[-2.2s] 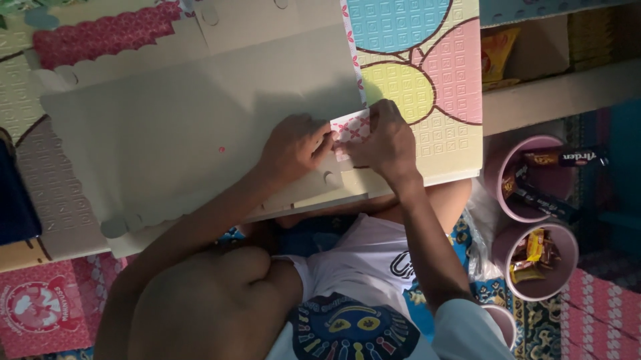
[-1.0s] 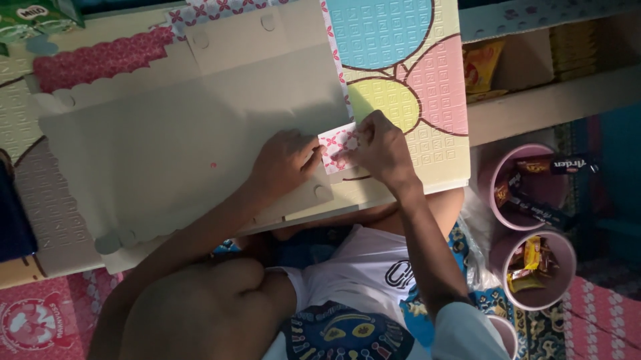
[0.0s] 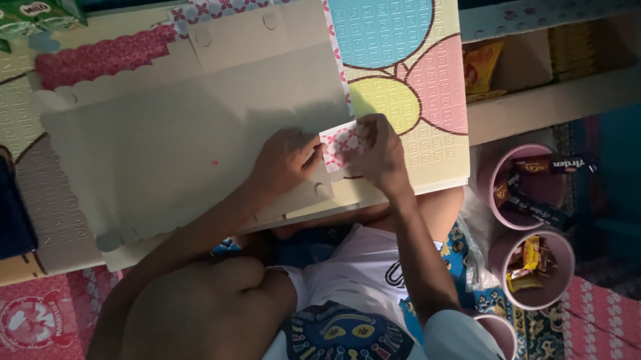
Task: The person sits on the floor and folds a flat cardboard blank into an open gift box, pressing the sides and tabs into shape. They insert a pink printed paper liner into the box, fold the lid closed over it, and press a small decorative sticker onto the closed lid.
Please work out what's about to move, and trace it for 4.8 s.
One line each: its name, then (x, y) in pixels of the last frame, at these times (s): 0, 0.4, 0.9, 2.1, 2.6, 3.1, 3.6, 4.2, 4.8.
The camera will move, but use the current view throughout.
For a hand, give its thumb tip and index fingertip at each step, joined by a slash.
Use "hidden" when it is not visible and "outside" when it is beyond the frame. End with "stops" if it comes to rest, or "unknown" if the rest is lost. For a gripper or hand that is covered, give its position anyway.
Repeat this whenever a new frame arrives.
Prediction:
left hand: (323, 143)/(318, 144) (323, 143)/(318, 144) (324, 144)/(318, 144) (308, 142)/(318, 121) (308, 142)/(316, 123) (321, 152)/(324, 115) (317, 148)/(320, 122) (317, 146)/(320, 121) (318, 147)/(320, 117)
right hand: (343, 158)/(359, 125) (343, 163)/(359, 125) (345, 158)/(358, 127) (353, 151)/(357, 142) (349, 148)/(355, 136) (351, 150)/(358, 144) (326, 158)/(355, 128) (340, 155)/(357, 130) (347, 156)/(347, 110)

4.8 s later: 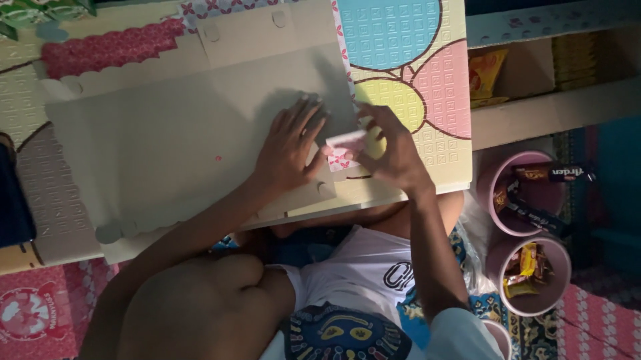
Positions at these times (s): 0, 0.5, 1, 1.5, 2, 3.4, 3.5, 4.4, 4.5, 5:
left hand: (325, 146)/(328, 116) (312, 139)/(326, 108) (312, 143)/(327, 114) (314, 142)/(328, 116) (331, 149)/(327, 126) stops
right hand: (355, 156)/(356, 110) (357, 153)/(358, 138) (366, 173)/(362, 166) (365, 171)/(361, 162) (348, 177)/(350, 168) (320, 189)/(327, 165) (321, 187)/(327, 165) (339, 178)/(345, 170) (337, 180)/(343, 175) (322, 183)/(330, 169)

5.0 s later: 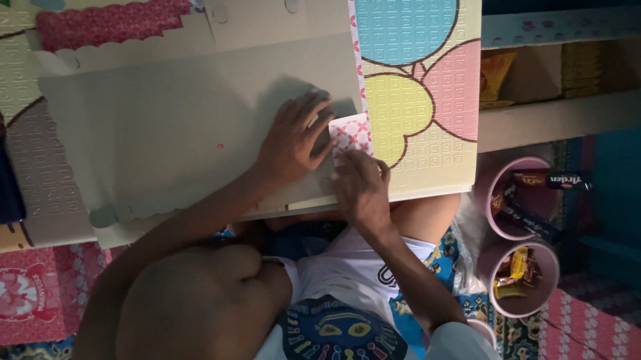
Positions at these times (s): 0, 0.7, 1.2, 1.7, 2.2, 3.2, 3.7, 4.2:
left hand: (333, 142)/(333, 116) (335, 142)/(333, 118) (335, 142)/(332, 119) (326, 133)/(334, 115) (316, 135)/(333, 113) stops
right hand: (325, 175)/(334, 160) (331, 177)/(335, 158) (337, 175)/(343, 166) (355, 145)/(365, 107) (361, 187)/(360, 179) (351, 142)/(358, 112) (351, 144)/(351, 127) (356, 154)/(356, 142)

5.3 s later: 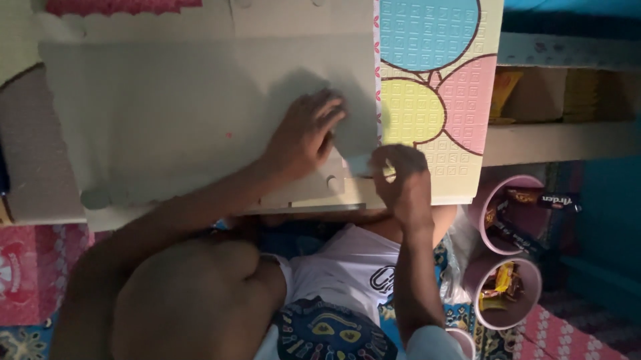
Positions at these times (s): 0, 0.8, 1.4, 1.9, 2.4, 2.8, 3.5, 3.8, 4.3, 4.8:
flat cardboard box blank with pink floral print: (225, 100) (232, 106) (232, 106) (234, 102) (238, 104) (235, 105) (234, 104) stops
left hand: (329, 132)/(345, 111) (381, 146)/(373, 73) (382, 142)/(374, 74) (361, 142)/(375, 80) (356, 137)/(373, 83) (348, 149)/(364, 85) (347, 138)/(360, 85) (351, 144)/(352, 115) (343, 136)/(359, 115) (346, 134)/(354, 114)
right hand: (377, 168)/(373, 156) (336, 215)/(371, 187) (324, 209)/(359, 171) (331, 209)/(362, 171) (333, 195)/(362, 153) (331, 202)/(357, 160) (327, 196)/(353, 151) (349, 191)/(374, 153) (344, 187)/(369, 153) (341, 188)/(364, 154)

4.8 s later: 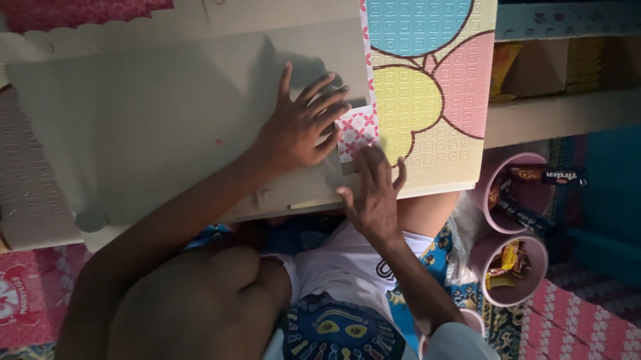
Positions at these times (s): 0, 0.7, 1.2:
left hand: (337, 131)/(343, 109) (335, 122)/(340, 114) (312, 188)/(311, 151)
right hand: (335, 187)/(356, 150) (328, 182)/(345, 146) (383, 134)/(377, 102)

